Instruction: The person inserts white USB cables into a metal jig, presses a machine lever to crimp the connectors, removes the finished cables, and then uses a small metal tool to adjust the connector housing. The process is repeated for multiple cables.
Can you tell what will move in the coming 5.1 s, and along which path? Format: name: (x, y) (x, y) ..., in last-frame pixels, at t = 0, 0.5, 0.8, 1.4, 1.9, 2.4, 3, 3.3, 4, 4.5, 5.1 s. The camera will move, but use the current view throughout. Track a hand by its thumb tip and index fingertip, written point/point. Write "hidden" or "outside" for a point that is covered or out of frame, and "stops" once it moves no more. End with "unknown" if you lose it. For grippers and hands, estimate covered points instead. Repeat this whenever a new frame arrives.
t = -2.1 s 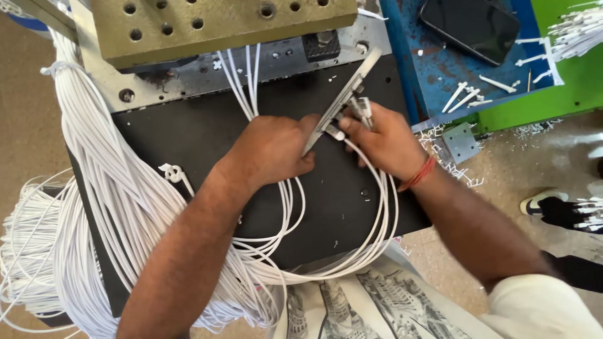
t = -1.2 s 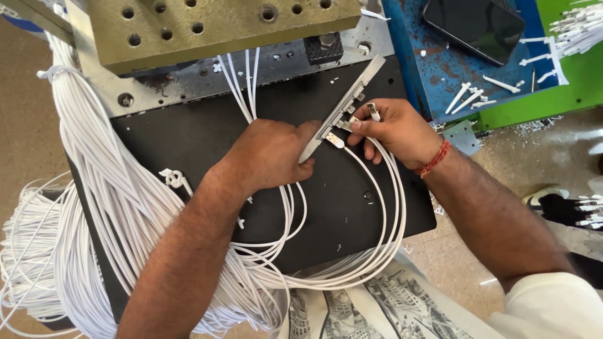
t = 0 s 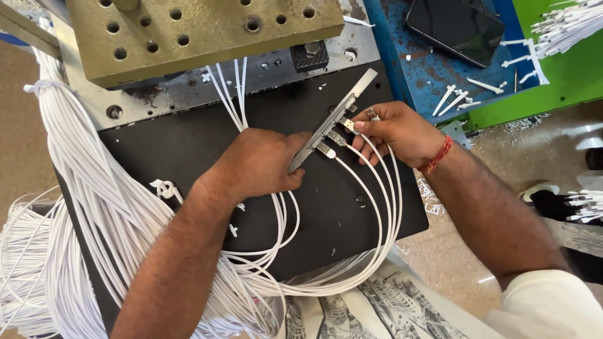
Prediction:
metal jig bar with four pegs: (334, 120) (332, 118) (333, 118) (333, 120) (332, 120) (334, 124) (346, 107) (347, 106) (344, 108) (338, 117) (340, 116)
left hand: (298, 173)/(306, 139) (298, 171)/(309, 134) (298, 171)/(305, 136) (297, 176)/(304, 138) (297, 176)/(303, 138) (297, 181)/(305, 138) (348, 133)/(343, 129) (361, 140)/(354, 138) (346, 121)/(357, 84) (333, 120)/(345, 91) (335, 120)/(340, 75)
right hand: (359, 123)/(352, 129) (355, 124)/(348, 120) (392, 135)/(390, 104) (372, 123)/(366, 118) (371, 121)/(370, 111) (357, 121)/(358, 114) (364, 149)/(371, 142) (367, 150)/(373, 143) (365, 149)/(370, 141) (362, 145)/(367, 146) (364, 145)/(366, 143)

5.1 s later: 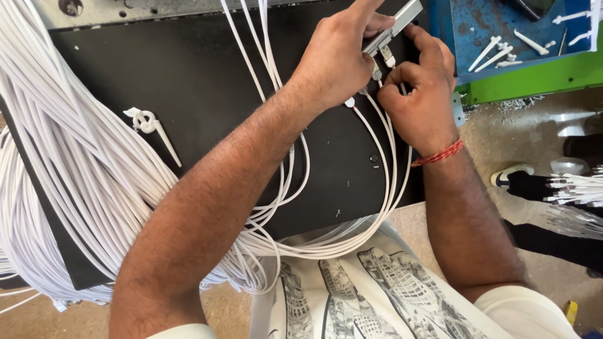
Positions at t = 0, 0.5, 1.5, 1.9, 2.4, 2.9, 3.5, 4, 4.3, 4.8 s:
metal jig bar with four pegs: (370, 49) (369, 48) (365, 44) (369, 43) (382, 35) (382, 31) (382, 32) (376, 32) (379, 34) (385, 33)
bunch of four white USB cables: (390, 202) (391, 200) (391, 195) (389, 194) (388, 193) (391, 193) (392, 196) (390, 192) stops
left hand: (362, 54)/outside (367, 52)/outside (368, 49)/outside (359, 51)/outside (354, 49)/outside (359, 47)/outside (361, 44)/outside (361, 51)/outside (366, 50)/outside (364, 39)/outside
right hand: (388, 91)/(390, 90) (391, 84)/(392, 86) (381, 82)/(389, 80) (383, 88)/(385, 80) (388, 88)/(380, 78) (380, 84)/(383, 76) (386, 78)/(393, 70) (376, 83)/(389, 76) (378, 80)/(386, 69) (383, 70)/(392, 63)

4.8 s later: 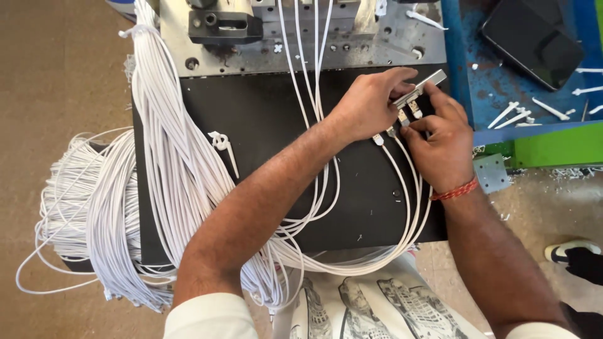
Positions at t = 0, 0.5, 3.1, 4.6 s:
metal jig bar with four pegs: (398, 102) (351, 122) stops
bunch of four white USB cables: (325, 184) (325, 184) (325, 184) (318, 165)
left hand: (390, 109)/(413, 72) (287, 72)/(287, 64) (289, 75)/(281, 62) (301, 71)/(291, 75)
right hand: (405, 131)/(412, 126) outside outside outside

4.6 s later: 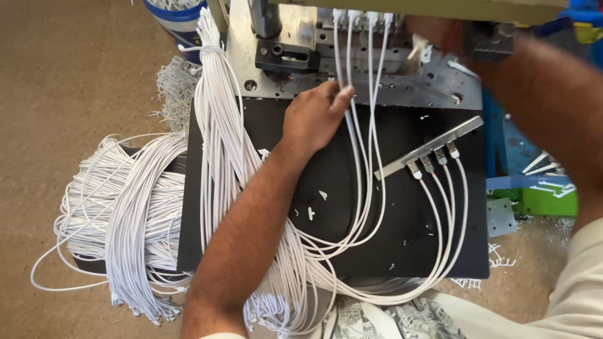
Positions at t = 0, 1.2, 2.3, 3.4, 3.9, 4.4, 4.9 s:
metal jig bar with four pegs: (429, 148) (408, 159) hidden hidden hidden hidden hidden
bunch of four white USB cables: (446, 254) (436, 278) (364, 183) (364, 193) (356, 193) (364, 196) (377, 195)
right hand: (457, 35)/(461, 23) (428, 161)/(426, 140) (363, 11)/outside (360, 50)/(364, 18) (354, 37)/(356, 21) outside (481, 204)/(482, 160)

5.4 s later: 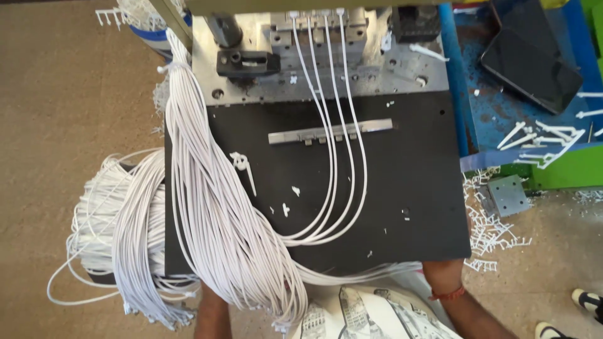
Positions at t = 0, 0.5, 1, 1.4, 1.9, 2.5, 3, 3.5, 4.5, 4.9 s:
metal jig bar with four pegs: (331, 132) (331, 132) (331, 132) (331, 132) (331, 132) (331, 132) (331, 132) (331, 132) (401, 127) (401, 127)
bunch of four white USB cables: (353, 278) (337, 278) (404, 295) (462, 229) (473, 235) (480, 222) (464, 255) (430, 243) (425, 245) (422, 249)
left hand: (209, 237)/(198, 223) (145, 287)/(139, 274) (390, 308)/(392, 266) (419, 279)/(408, 272) (431, 276)/(424, 271) (421, 268)/(417, 254) (449, 152)/(462, 112) (398, 147)/(410, 112) (365, 148)/(365, 139) (374, 163)/(366, 146)
right hand: (419, 236)/(431, 219) (372, 286)/(371, 276) (434, 321)/(422, 297) (508, 310)/(494, 292) (422, 287)/(419, 282) (527, 178)/(502, 143) (450, 195)/(426, 202) (415, 145)/(400, 149) (407, 158)/(399, 155) (407, 160)/(399, 158)

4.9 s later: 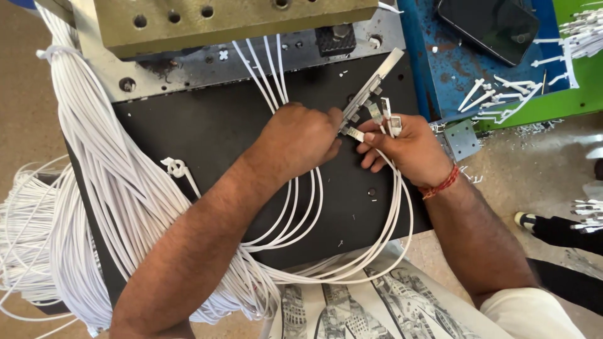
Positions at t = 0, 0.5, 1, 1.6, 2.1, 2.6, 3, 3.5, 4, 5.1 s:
metal jig bar with four pegs: (360, 98) (353, 102) (349, 109) (347, 109) (346, 108) (345, 105) (347, 106) (348, 102) (346, 106) (346, 110)
left hand: (334, 145)/(322, 128) (329, 146)/(320, 130) (321, 151)/(312, 132) (321, 151)/(311, 131) (324, 151)/(311, 135) (319, 148)/(310, 129) (318, 151)/(309, 131) (318, 152)/(309, 134) (317, 154)/(309, 134) (314, 156)/(311, 132)
right hand: (369, 136)/(361, 132) (355, 139)/(348, 136) (380, 133)/(383, 117) (366, 127)/(367, 144) (361, 127)/(360, 143) (396, 131)/(393, 100) (412, 109)/(403, 108) (367, 126)/(371, 122) (362, 123)/(366, 117) (383, 117)/(379, 104)

